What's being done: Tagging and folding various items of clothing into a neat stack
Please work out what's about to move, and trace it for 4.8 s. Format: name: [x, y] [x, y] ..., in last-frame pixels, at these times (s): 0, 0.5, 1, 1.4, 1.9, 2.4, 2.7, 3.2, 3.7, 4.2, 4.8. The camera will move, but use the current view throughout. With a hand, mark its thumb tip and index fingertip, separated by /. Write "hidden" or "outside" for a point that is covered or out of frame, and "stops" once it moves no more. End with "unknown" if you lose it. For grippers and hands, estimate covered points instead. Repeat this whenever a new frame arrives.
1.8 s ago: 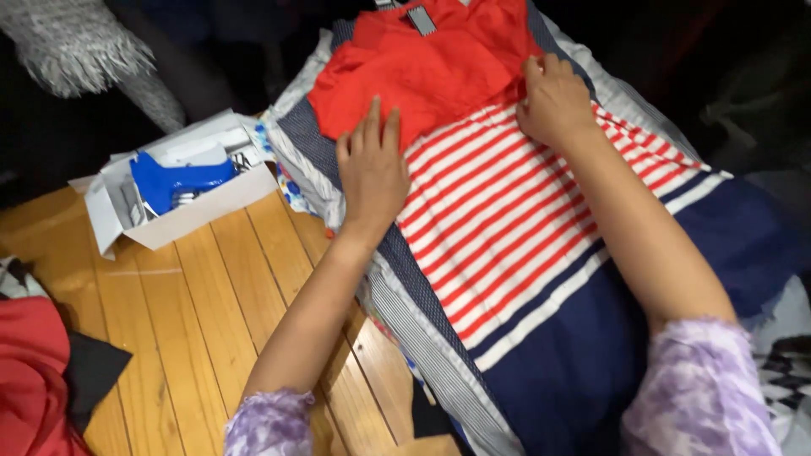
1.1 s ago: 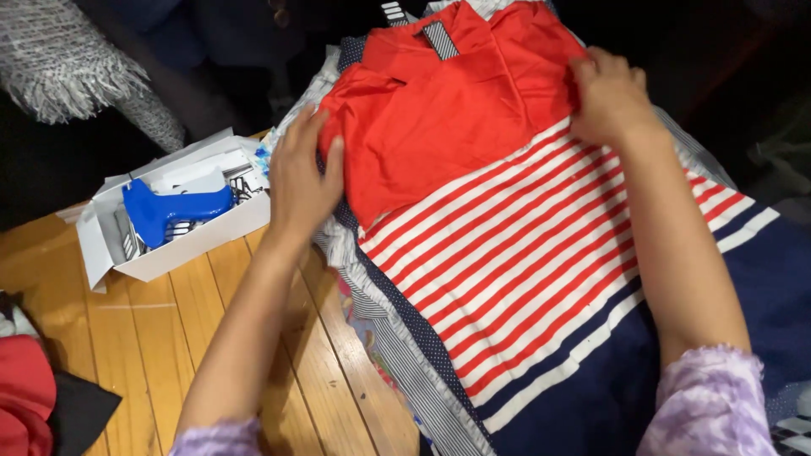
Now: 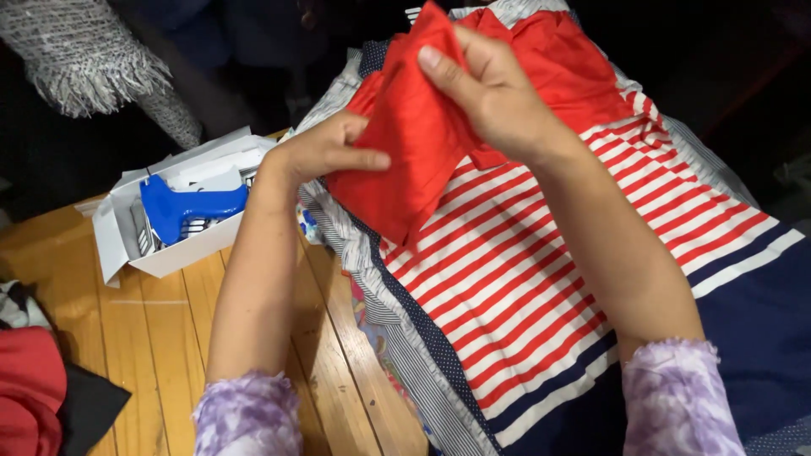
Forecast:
left hand: [385, 160]/[384, 153] [355, 167]/[350, 172] [361, 141]/[356, 154] [431, 77]/[429, 80] [355, 36]/[366, 45] [367, 156]/[348, 168] [328, 138]/[318, 128] [342, 250]/[350, 244] [350, 129]/[332, 140] [329, 112]/[330, 122] [370, 143]/[371, 118]
right hand: [426, 56]/[419, 66] [450, 111]/[446, 97] [473, 143]/[467, 98] [456, 149]/[458, 77] [445, 151]/[427, 140] [559, 65]/[563, 59] [552, 78]/[598, 42] [576, 83]/[591, 64] [553, 81]/[580, 80] [537, 59]/[559, 28] [545, 90]/[549, 76]

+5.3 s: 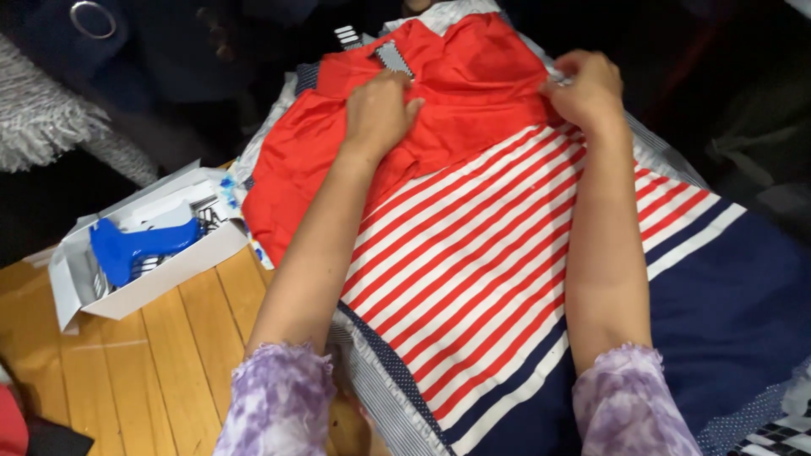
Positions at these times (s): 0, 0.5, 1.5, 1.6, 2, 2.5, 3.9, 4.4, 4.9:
left hand: [420, 102]/[407, 84] [449, 53]/[444, 48] [383, 115]/[351, 124] [356, 172]/[331, 167] [279, 188]/[265, 161] [282, 274]/[305, 214] [398, 59]/[372, 9] [447, 159]/[434, 116] [383, 110]/[380, 104]
right hand: [540, 85]/[549, 70] [528, 35]/[523, 31] [543, 41]/[543, 27] [529, 59]/[536, 45] [541, 80]/[541, 60] [476, 66]/[464, 44] [468, 55]/[456, 13] [548, 49]/[556, 63] [525, 47]/[527, 33]

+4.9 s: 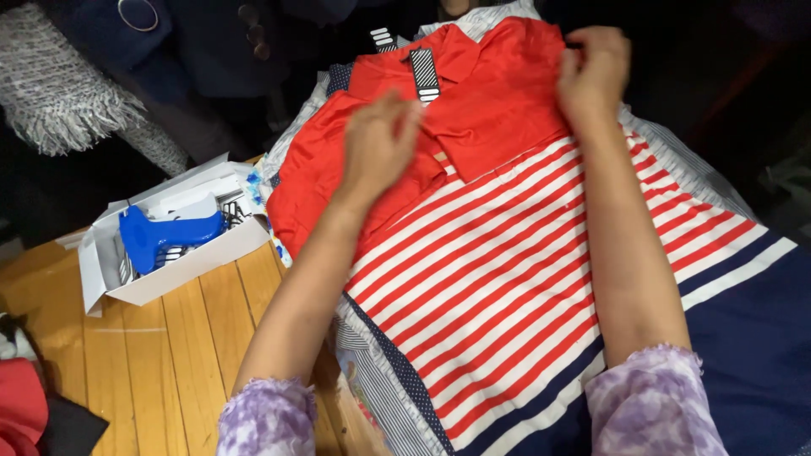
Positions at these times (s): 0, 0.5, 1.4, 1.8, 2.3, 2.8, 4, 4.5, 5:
red, white-striped and navy collared dress: [504, 269] [516, 265] [517, 258] [516, 242] [528, 249] [531, 252] [539, 256] [560, 263] [542, 270]
left hand: [418, 110]/[413, 104] [367, 96]/[357, 88] [335, 118]/[316, 122] [320, 136]/[307, 117] [482, 242]/[490, 214] [487, 270]/[499, 236] outside outside [518, 405]/[529, 345]
right hand: [567, 54]/[570, 40] [498, 49]/[498, 43] [480, 69]/[488, 56] [436, 254]/[438, 199] [621, 110]/[632, 105] [647, 122]/[654, 125] outside outside [694, 208]/[722, 188]

